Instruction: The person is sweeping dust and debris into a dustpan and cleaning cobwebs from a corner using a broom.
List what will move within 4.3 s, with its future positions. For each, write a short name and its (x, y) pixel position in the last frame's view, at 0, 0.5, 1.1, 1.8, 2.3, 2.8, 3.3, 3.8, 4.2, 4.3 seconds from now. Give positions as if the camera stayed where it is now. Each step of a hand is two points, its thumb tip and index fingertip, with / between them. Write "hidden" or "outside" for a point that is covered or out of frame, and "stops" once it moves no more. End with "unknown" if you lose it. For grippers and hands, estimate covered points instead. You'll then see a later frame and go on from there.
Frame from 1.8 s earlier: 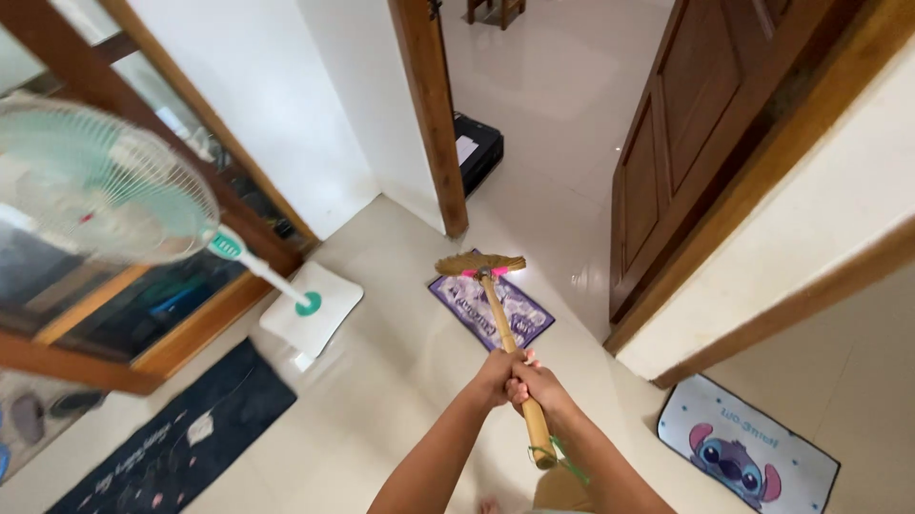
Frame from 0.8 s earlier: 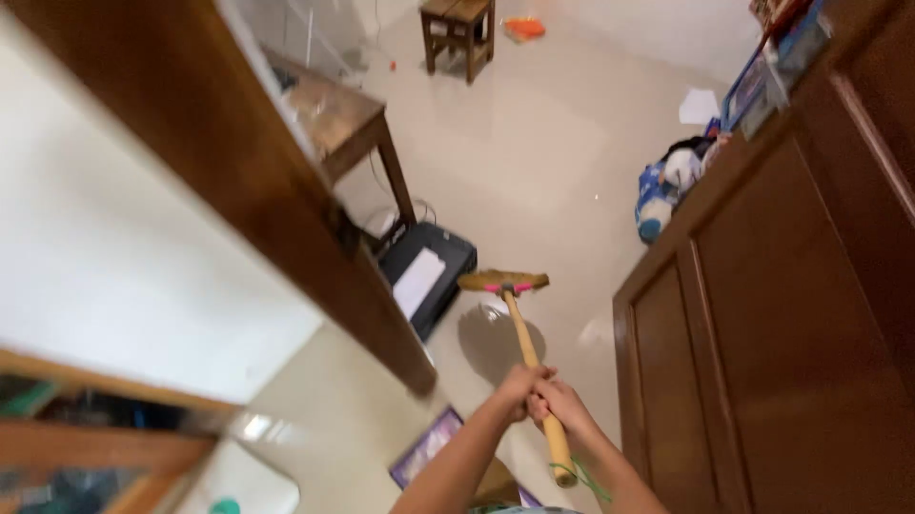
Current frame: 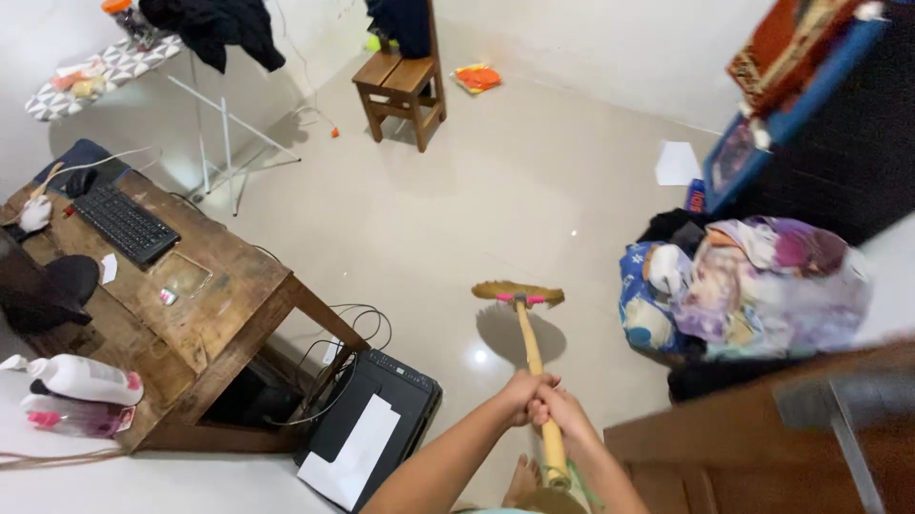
straw broom with bamboo handle: (528, 331) (473, 206) (510, 110) (497, 26) outside outside outside outside (358, 5) (360, 19)
left hand: (552, 381)/(555, 390) (514, 234)/(518, 245) (535, 132)/(535, 140) (525, 53)/(523, 59) (508, 15)/(507, 21) outside outside outside (376, 3)/outside (378, 16)/(381, 12)
right hand: (535, 392)/(539, 403) (504, 238)/(512, 244) (524, 134)/(528, 136) (520, 36)/(520, 44) (502, 1)/(505, 2) outside outside outside outside (379, 13)/(382, 8)

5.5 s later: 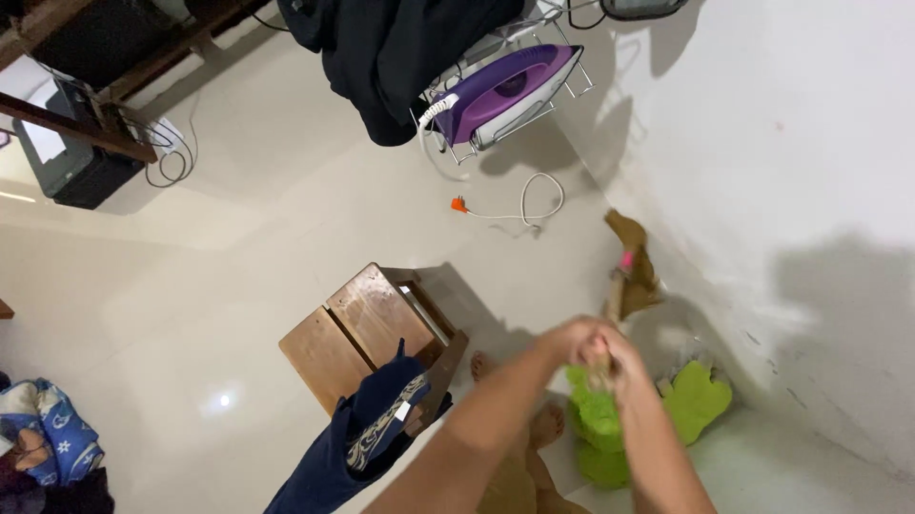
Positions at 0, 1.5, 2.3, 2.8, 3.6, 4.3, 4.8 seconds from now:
straw broom with bamboo handle: (618, 293) (343, 230) (502, 279) (589, 273) (764, 403) (719, 290) (726, 280)
light lime plush toy: (693, 401) (693, 401) (693, 401) (693, 401) (693, 401) (693, 401) (673, 394)
left hand: (614, 331)/(616, 340) (457, 276)/(471, 287) (561, 257)/(573, 272) (624, 293)/(632, 267) (738, 287)/(740, 274) (625, 308)/(618, 277) (581, 417)/(619, 417)
right hand: (599, 328)/(600, 341) (453, 287)/(462, 299) (555, 265)/(561, 271) (649, 254)/(629, 275) (787, 297)/(798, 290) (658, 307)/(679, 303) (630, 400)/(654, 410)

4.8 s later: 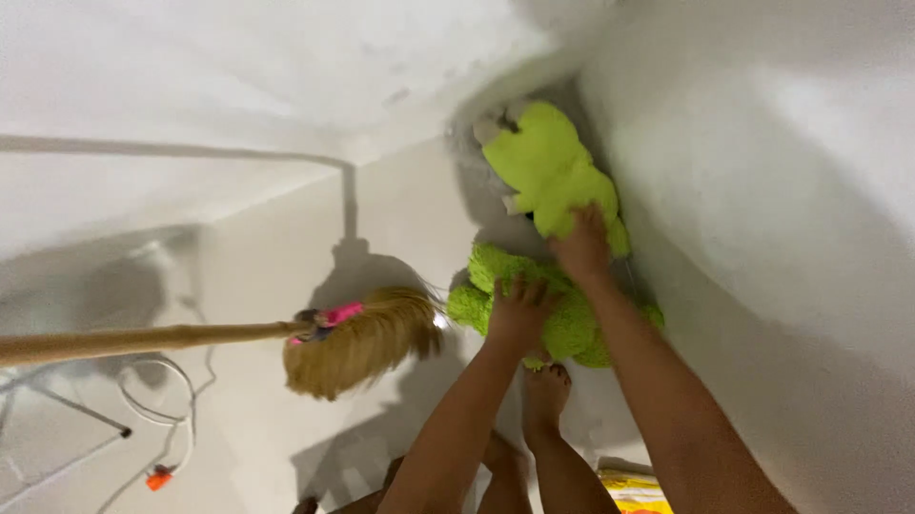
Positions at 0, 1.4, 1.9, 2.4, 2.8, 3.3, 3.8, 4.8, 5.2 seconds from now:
fuzzy green teddy bear: (550, 307) (503, 325) (520, 352) (524, 487) outside hidden hidden hidden hidden
light lime plush toy: (552, 174) (515, 270) (512, 299) (431, 414) outside hidden hidden hidden hidden
translucent plastic bag: (479, 136) (537, 145) (570, 213) (532, 261) hidden hidden hidden hidden hidden
left hand: (545, 360)/(560, 291) (486, 319)/(509, 278) (489, 356)/(492, 305) (454, 488)/(410, 407) outside unknown
right hand: (549, 239)/(572, 207) (565, 256)/(567, 211) (598, 291)/(611, 278) (633, 314)/(642, 298) outside unknown

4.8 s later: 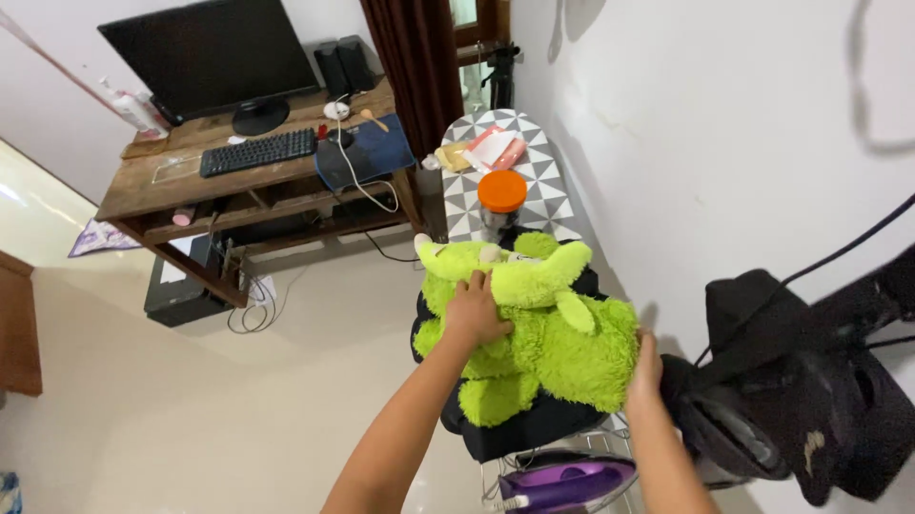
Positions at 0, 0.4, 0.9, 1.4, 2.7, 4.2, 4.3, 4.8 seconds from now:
fuzzy green teddy bear: (543, 350) (525, 342) (522, 334) (592, 338) stops
light lime plush toy: (508, 274) (536, 263) (521, 248) (521, 230) hidden hidden hidden hidden
left hand: (512, 324)/(489, 268) (532, 326)/(543, 257) (559, 322)/(578, 263) (670, 470)/(732, 445) outside outside outside outside
right hand: (646, 328)/(623, 325) (554, 366)/(568, 318) (565, 335)/(569, 296) (680, 468)/(681, 453) outside outside outside outside

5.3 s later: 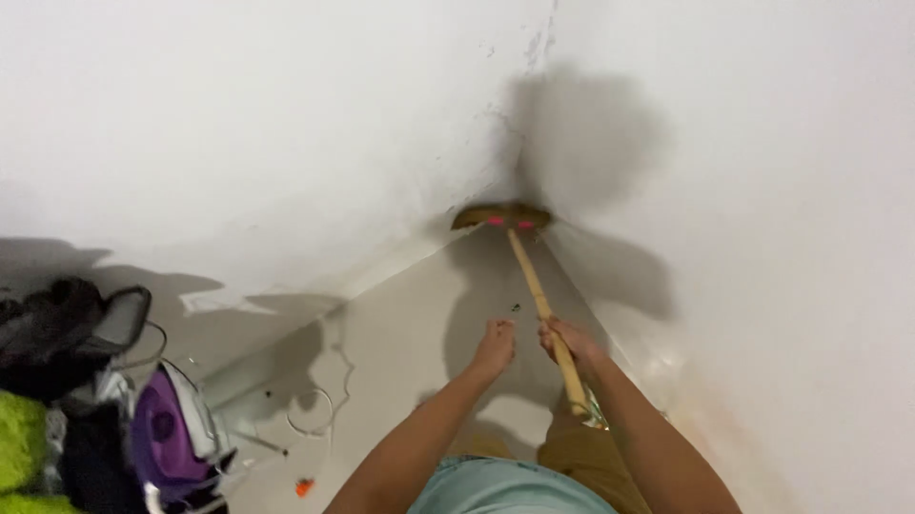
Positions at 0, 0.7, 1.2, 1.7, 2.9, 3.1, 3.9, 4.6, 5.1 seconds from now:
straw broom with bamboo handle: (529, 274) (579, 295) (556, 286) (571, 289) (538, 300) (573, 284) (564, 276) (587, 314) (504, 338)
left hand: (511, 321)/(511, 326) (603, 363)/(593, 347) (578, 324)/(591, 332) (621, 347)/(619, 350) (617, 362)/(619, 362) (627, 354)/(627, 355) (620, 343)/(610, 341) (636, 370)/(627, 370) (567, 378)/(560, 383)
right hand: (547, 313)/(539, 323) (656, 367)/(649, 365) (576, 332)/(577, 343) (613, 359)/(607, 363) (622, 364)/(616, 360) (630, 356)/(624, 357) (609, 351)/(606, 342) (629, 386)/(632, 403) (577, 398)/(595, 419)

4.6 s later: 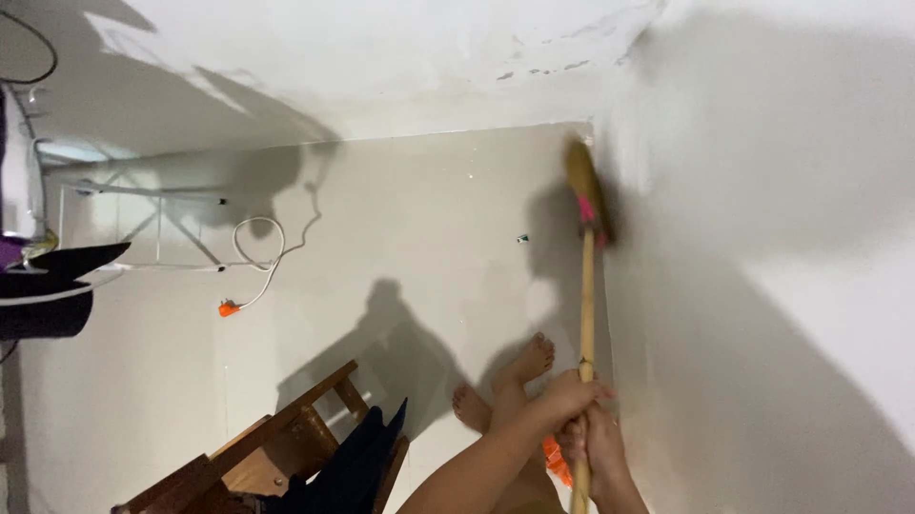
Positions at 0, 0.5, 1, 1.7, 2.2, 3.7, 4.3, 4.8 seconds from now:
straw broom with bamboo handle: (588, 293) (473, 270) (523, 299) (559, 248) (583, 255) (554, 218) (525, 208) (509, 199)
left hand: (605, 384)/(594, 374) (520, 351)/(511, 351) (544, 375)/(535, 371) (559, 318)/(566, 330) (586, 368)/(589, 372) (594, 289)/(604, 304) (558, 276)/(570, 291) (524, 226)/(528, 250)
right hand: (586, 400)/(577, 420) (518, 381)/(524, 415) (533, 391)/(529, 415) (561, 326)/(544, 341) (584, 380)/(571, 381) (599, 310)/(596, 330) (558, 285)/(555, 308) (524, 236)/(502, 269)

